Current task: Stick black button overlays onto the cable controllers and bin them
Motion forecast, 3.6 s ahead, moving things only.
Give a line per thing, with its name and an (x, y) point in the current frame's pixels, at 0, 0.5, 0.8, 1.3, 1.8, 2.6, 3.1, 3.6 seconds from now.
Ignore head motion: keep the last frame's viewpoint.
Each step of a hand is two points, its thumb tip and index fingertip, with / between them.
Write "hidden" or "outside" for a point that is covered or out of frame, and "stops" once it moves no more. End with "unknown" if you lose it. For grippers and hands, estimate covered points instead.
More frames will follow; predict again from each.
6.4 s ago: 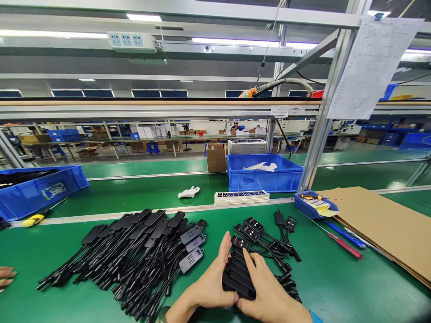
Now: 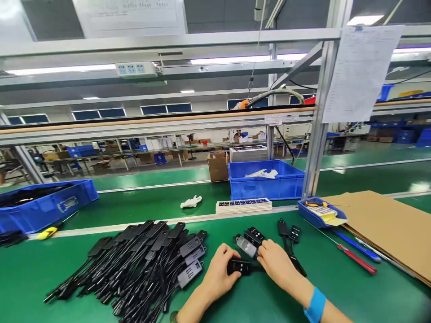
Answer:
bunch of black cable controllers: (241, 263) (241, 264) (242, 262) (248, 261) (252, 270) (252, 267) (245, 266) (261, 242)
left hand: (236, 274)/(239, 260) (240, 277)/(243, 258) (245, 276)/(244, 250) (249, 278)/(250, 246) (256, 294)/(258, 255) (250, 300)/(246, 243) (249, 288)/(232, 232) (276, 274)/(266, 229)
right hand: (261, 257)/(260, 260) (261, 258)/(258, 260) (261, 248)/(260, 246) (262, 249)/(260, 251) (267, 238)/(263, 232) (272, 252)/(252, 236) (248, 290)/(246, 242) (277, 282)/(273, 234)

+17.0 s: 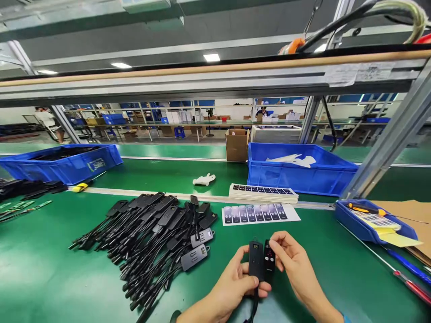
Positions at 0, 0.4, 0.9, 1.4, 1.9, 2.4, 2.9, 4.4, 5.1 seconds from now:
black cable controller: (256, 261) (262, 263) (262, 264) (263, 264) (258, 262) (253, 258) (284, 236) (320, 246) (320, 246)
black button overlay: (269, 256) (263, 265) (263, 267) (265, 267) (258, 264) (253, 258) hidden (320, 245) (320, 245)
black button overlay: hidden hidden hidden hidden hidden hidden hidden (267, 238) (276, 248)
left hand: (264, 282)/(256, 254) (269, 291)/(261, 256) (270, 283)/(261, 257) (272, 283)/(263, 258) (256, 258)/(258, 256) (257, 254)/(253, 251) (256, 248)/(252, 227) (207, 214)/(202, 214) (256, 255)/(248, 244)
right hand: (270, 240)/(271, 244) (263, 249)/(264, 252) (263, 249)/(264, 253) (262, 249)/(264, 253) (256, 259)/(254, 239) (258, 255)/(250, 238) (289, 249)/(283, 227) (277, 234)/(275, 233) (283, 236)/(279, 236)

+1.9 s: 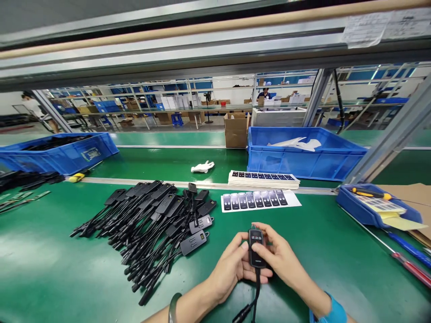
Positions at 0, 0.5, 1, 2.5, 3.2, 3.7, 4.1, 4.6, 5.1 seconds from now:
black cable controller: (257, 249) (251, 244) (284, 222) (320, 230) stops
black button overlay: (257, 249) (252, 243) hidden (320, 230) stops
black cable controller: hidden hidden hidden hidden (245, 232) (264, 251) (264, 252) (265, 253) (262, 253)
black button overlay: hidden hidden hidden (266, 224) (275, 235) (267, 251) (266, 253) (266, 253) (262, 253)
left hand: (254, 244)/(257, 241) (255, 240)/(252, 237) (255, 234)/(251, 213) (205, 201)/(200, 201) (254, 241)/(246, 230) (270, 276)/(263, 243) (272, 274)/(264, 244) (272, 270)/(264, 244) (267, 269)/(262, 246)
right hand: (254, 245)/(253, 225) (256, 241)/(248, 224) (288, 233)/(282, 213) (276, 220)/(275, 218) (283, 222)/(278, 223) (267, 234)/(265, 237) (266, 235)/(264, 240) (264, 237)/(263, 239) (263, 235)/(265, 224)

